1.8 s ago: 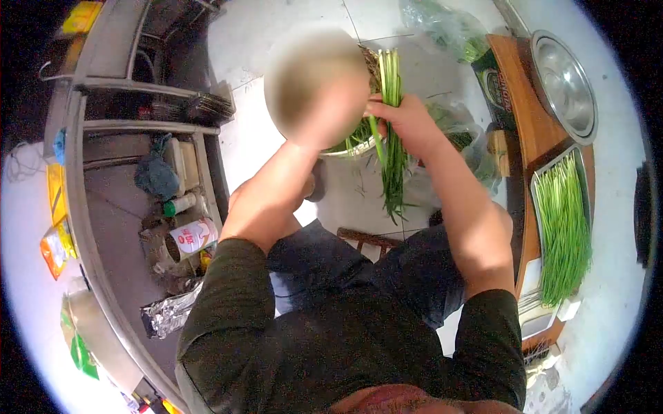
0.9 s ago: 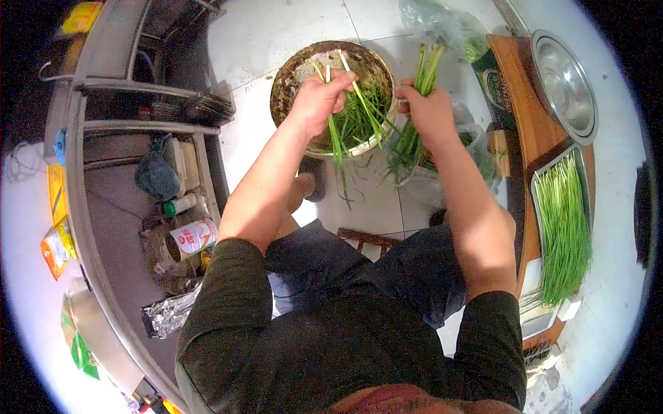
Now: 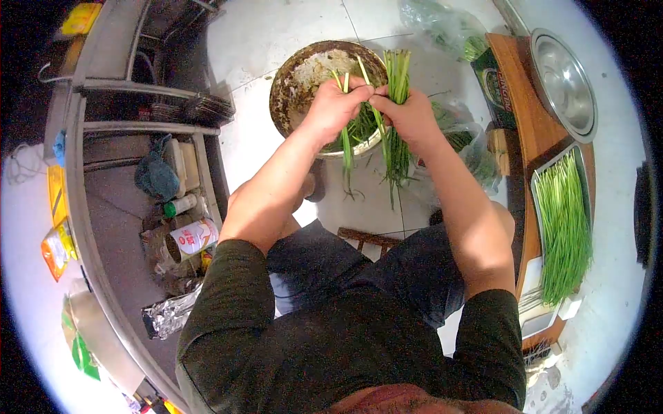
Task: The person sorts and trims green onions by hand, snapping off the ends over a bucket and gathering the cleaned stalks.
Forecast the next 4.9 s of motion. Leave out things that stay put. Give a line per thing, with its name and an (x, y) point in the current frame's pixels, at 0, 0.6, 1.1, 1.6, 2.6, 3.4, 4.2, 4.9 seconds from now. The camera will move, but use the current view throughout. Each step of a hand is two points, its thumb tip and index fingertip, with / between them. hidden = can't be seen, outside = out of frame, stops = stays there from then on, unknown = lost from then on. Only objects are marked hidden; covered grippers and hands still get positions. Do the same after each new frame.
large bunch of green onions: (397, 119) (396, 118) (395, 124) (406, 125) (436, 112) (467, 132) (490, 147) (507, 155)
small bunch of green onions: (345, 129) (346, 129) (329, 115) (326, 125) (346, 120) (315, 171) (193, 185) (251, 164)
left hand: (371, 90)/(371, 92) (368, 85)/(366, 92) (325, 59)/(332, 65) (330, 71)/(350, 79) (374, 125)/(355, 130) (377, 182)/(377, 163) (105, 147)/(128, 131) (289, 119)/(286, 123)
right hand: (372, 101)/(376, 99) (371, 106)/(379, 104) (373, 116)/(380, 113) (385, 105)/(390, 106) (416, 82)/(417, 87) (454, 100)/(451, 103) (491, 104)/(492, 101) (525, 118)/(526, 118)

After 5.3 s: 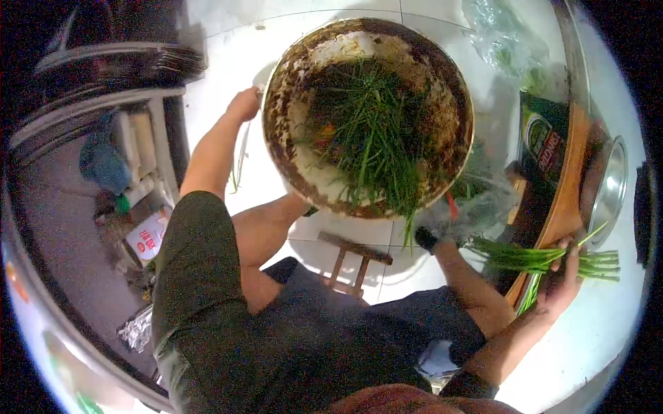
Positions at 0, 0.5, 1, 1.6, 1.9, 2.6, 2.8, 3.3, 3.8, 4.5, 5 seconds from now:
large bunch of green onions: (539, 260) (549, 299) (547, 312) (551, 316) (548, 314) (499, 307) (483, 309) (478, 291) (476, 280) (474, 246) (478, 266)
small bunch of green onions: (241, 153) (181, 196) (368, 298) (378, 255) (381, 262) (421, 337) (421, 326) (417, 285) (412, 287) (421, 264) (407, 273)
white paper scrap: hidden (181, 127) (425, 282) (418, 224) (433, 231) (426, 237) (424, 239) (419, 244) stops
left hand: (259, 97)/(259, 93) (165, 114)/(170, 120) (435, 269)/(411, 256) (412, 223)/(403, 220) (426, 232)/(418, 224) (496, 321)/(494, 302) (502, 307)/(501, 293) (503, 234)/(481, 234) (492, 229)/(476, 240) (496, 226)/(483, 214) (496, 226)/(484, 211)
right hand: (573, 248)/(574, 237) (584, 293)/(585, 278) (579, 309)/(580, 298) (582, 309)/(582, 298) (579, 306)/(577, 294) (502, 306)/(496, 290) (482, 309)/(475, 293) (468, 285)/(470, 269) (471, 269)/(471, 251) (453, 237)/(462, 217) (499, 239)/(485, 225)

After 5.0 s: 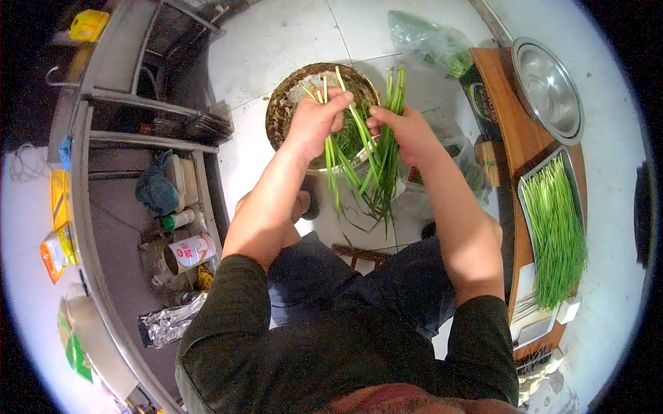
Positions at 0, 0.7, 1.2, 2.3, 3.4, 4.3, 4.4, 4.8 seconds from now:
small bunch of green onions: (328, 147) (338, 148) (335, 146) (316, 141) (325, 140) (320, 137) (316, 140) (329, 148)
left hand: (349, 95)/(347, 97) (364, 101)/(357, 106) (348, 93)/(350, 101) (328, 81)/(326, 81) (337, 87)/(342, 96) (321, 81)/(326, 90) (318, 80)/(321, 88) (346, 90)/(352, 101)
right hand: (373, 109)/(372, 114) (364, 119)/(370, 117) (364, 120)/(370, 116) (370, 119)/(370, 119) (362, 126)/(365, 127) stops

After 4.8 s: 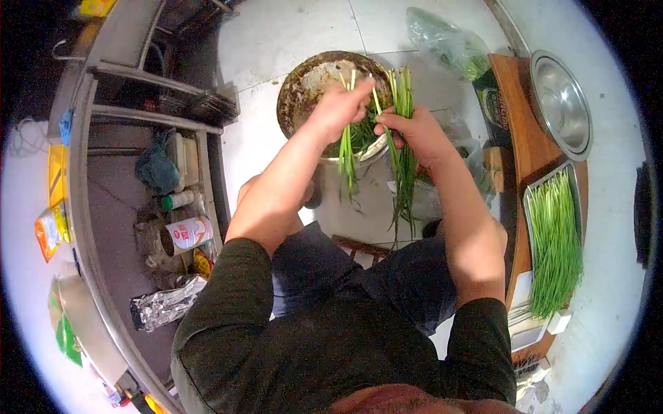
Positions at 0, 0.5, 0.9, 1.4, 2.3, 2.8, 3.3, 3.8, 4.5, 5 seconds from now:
large bunch of green onions: (403, 140) (399, 138) (397, 138) (406, 135) (423, 125) (423, 122) (413, 131) (412, 132) (417, 138) (408, 133)
small bunch of green onions: (346, 137) (355, 139) (357, 140) (350, 134) (379, 341) (358, 358) (339, 139) (353, 140) (335, 126) (348, 141)
left hand: (369, 80)/(373, 92) (386, 95)/(380, 100) (378, 92)/(377, 95) (370, 84)/(366, 88) outside outside (336, 80)/(350, 81) (381, 98)/(383, 105) (329, 64)/(329, 74) (375, 97)/(371, 102)
right hand: (381, 118)/(382, 120) (374, 123)/(374, 121) (375, 111)/(372, 114) (386, 107)/(388, 106) (422, 94)/(426, 95) (421, 95)/(424, 94) (392, 110)/(398, 108) (389, 114)/(394, 110) (392, 115)/(397, 113) (384, 114)/(387, 113)

